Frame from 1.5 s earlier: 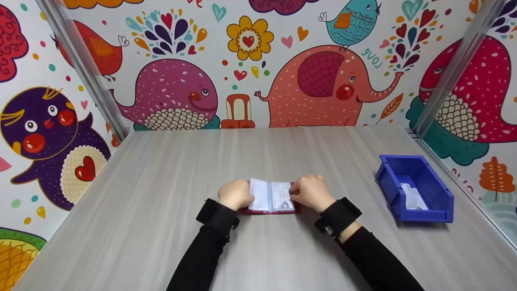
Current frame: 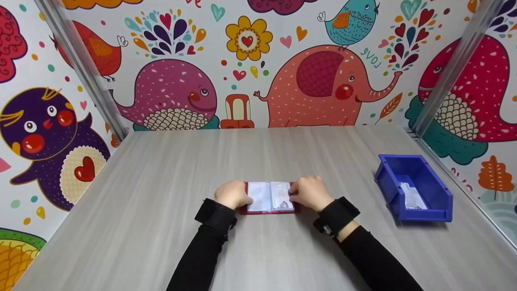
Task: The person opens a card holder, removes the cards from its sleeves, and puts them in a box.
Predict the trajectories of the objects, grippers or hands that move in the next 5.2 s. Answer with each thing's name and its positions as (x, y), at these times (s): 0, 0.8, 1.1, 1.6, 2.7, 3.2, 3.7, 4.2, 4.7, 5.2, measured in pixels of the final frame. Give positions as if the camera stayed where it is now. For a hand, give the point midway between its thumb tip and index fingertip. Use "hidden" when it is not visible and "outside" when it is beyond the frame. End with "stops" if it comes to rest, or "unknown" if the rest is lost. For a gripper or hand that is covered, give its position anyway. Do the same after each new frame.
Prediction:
left hand: (245, 203) (258, 195) (260, 194) (263, 195) (264, 199) stops

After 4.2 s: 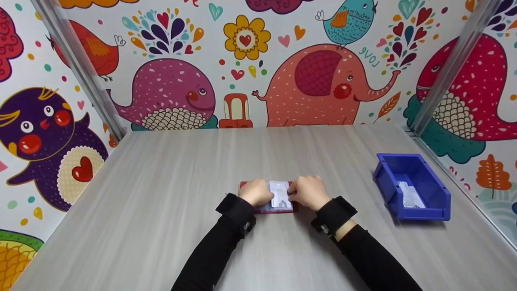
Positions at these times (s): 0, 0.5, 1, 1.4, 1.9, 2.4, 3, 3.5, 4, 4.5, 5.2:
white VIP card: (279, 195) (279, 195) (278, 194) (276, 193) (271, 193) (267, 193) (263, 192) (261, 191) (261, 186) (265, 182) (267, 181)
left hand: (268, 199) (268, 199) (267, 198) (264, 198) (261, 198) (257, 199) (252, 197) (249, 197) (248, 193) (250, 190) (251, 188)

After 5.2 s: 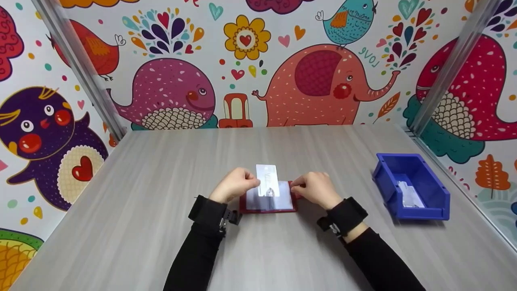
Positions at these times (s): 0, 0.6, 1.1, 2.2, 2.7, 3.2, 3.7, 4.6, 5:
white VIP card: (267, 180) (271, 180) (275, 181) (279, 182) (294, 178) (307, 175) (327, 170) (368, 167) (391, 167)
left hand: (251, 188) (257, 188) (261, 190) (266, 193) (259, 191) (248, 191) (243, 195) stops
right hand: (291, 191) (285, 187) (283, 189) (288, 188) (301, 183) (316, 178) (337, 174) (379, 172) (402, 172)

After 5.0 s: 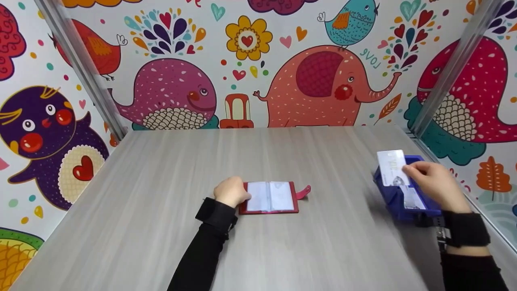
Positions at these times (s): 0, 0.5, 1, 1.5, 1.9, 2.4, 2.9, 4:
white VIP card: (393, 168) (415, 173) (412, 198) stops
right hand: (404, 174) (428, 178) (434, 182) (431, 180) (426, 178) (413, 175) (387, 168) (317, 177)

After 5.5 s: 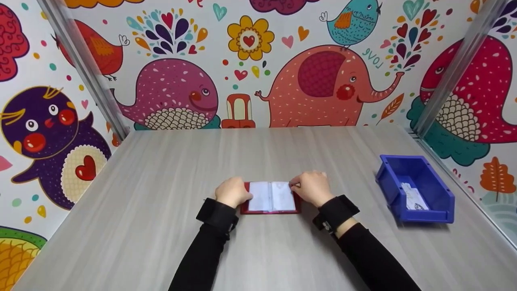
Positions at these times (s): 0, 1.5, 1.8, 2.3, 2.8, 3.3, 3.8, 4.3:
left hand: (246, 197) (246, 199) (246, 198) (246, 198) (250, 194) (271, 194) (279, 202) (278, 207)
right hand: (290, 189) (289, 198) (287, 199) stops

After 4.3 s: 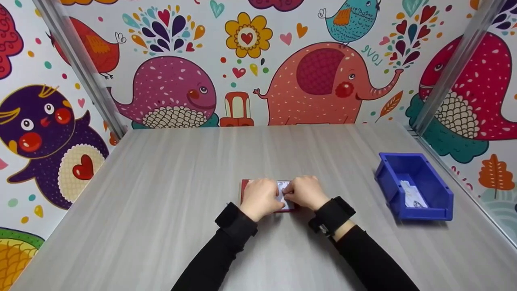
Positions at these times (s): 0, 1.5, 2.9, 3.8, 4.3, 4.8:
left hand: (276, 206) (270, 200) (250, 199) (246, 201) stops

